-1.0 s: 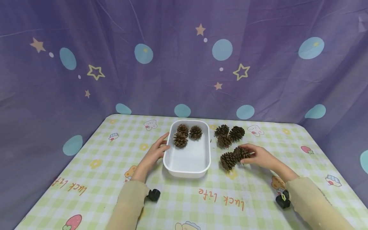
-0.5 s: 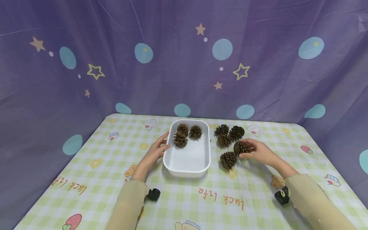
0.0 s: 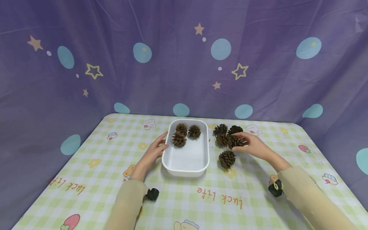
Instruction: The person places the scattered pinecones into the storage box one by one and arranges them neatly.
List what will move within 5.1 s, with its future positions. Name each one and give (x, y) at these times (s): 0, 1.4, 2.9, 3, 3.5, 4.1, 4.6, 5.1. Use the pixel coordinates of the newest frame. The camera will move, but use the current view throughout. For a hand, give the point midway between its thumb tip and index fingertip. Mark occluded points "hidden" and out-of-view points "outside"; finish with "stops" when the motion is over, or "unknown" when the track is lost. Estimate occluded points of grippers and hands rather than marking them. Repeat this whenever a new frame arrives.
brown pinecone: (236, 142) (209, 131) (195, 139) stops
right hand: (226, 141) (198, 130) (186, 139) stops

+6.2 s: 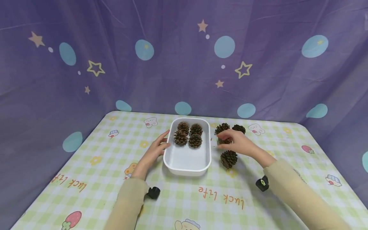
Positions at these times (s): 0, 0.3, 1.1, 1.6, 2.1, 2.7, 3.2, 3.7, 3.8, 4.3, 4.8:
brown pinecone: (229, 159) (229, 159) (228, 159) (229, 159) (230, 159) (230, 156) (227, 155) (222, 150) (221, 149) (218, 146) (217, 145)
right hand: (211, 142) (217, 145) (223, 153) (222, 156) (221, 157) (221, 155) (218, 153) (213, 149) (212, 148) (207, 145) (206, 145)

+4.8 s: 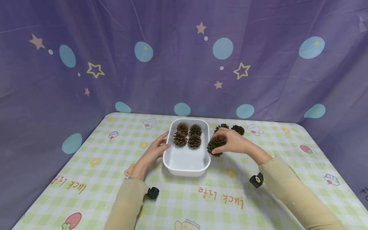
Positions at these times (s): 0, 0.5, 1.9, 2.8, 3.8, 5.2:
brown pinecone: (216, 146) (216, 145) (208, 140) (191, 144) (180, 149) (178, 148)
right hand: (205, 146) (205, 146) (197, 139) (181, 143) (171, 149) (169, 146)

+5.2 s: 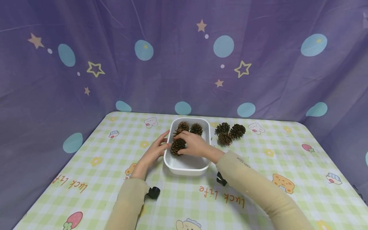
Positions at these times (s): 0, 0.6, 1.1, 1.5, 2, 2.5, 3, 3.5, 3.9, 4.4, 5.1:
right hand: (170, 145) (186, 135) (204, 128) (213, 129) (218, 135) stops

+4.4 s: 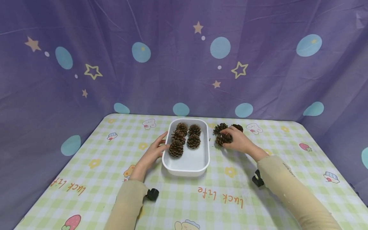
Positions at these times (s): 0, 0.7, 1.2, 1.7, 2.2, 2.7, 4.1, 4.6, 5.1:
brown pinecone: (224, 139) (223, 139) (223, 140) (223, 140) (222, 137) (220, 136) (215, 133) (210, 133) (204, 136)
right hand: (215, 139) (214, 138) (213, 139) (213, 139) (211, 137) (209, 136) (203, 132) (197, 133) (193, 135)

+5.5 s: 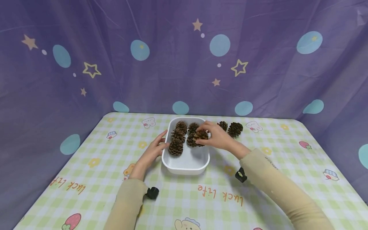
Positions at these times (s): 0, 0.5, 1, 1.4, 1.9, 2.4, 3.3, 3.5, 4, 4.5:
brown pinecone: (201, 137) (198, 141) (197, 143) (196, 145) (196, 148) stops
right hand: (190, 137) (188, 140) (187, 142) (185, 145) (185, 147) (185, 149) (185, 148) (186, 147) (193, 140) (201, 136)

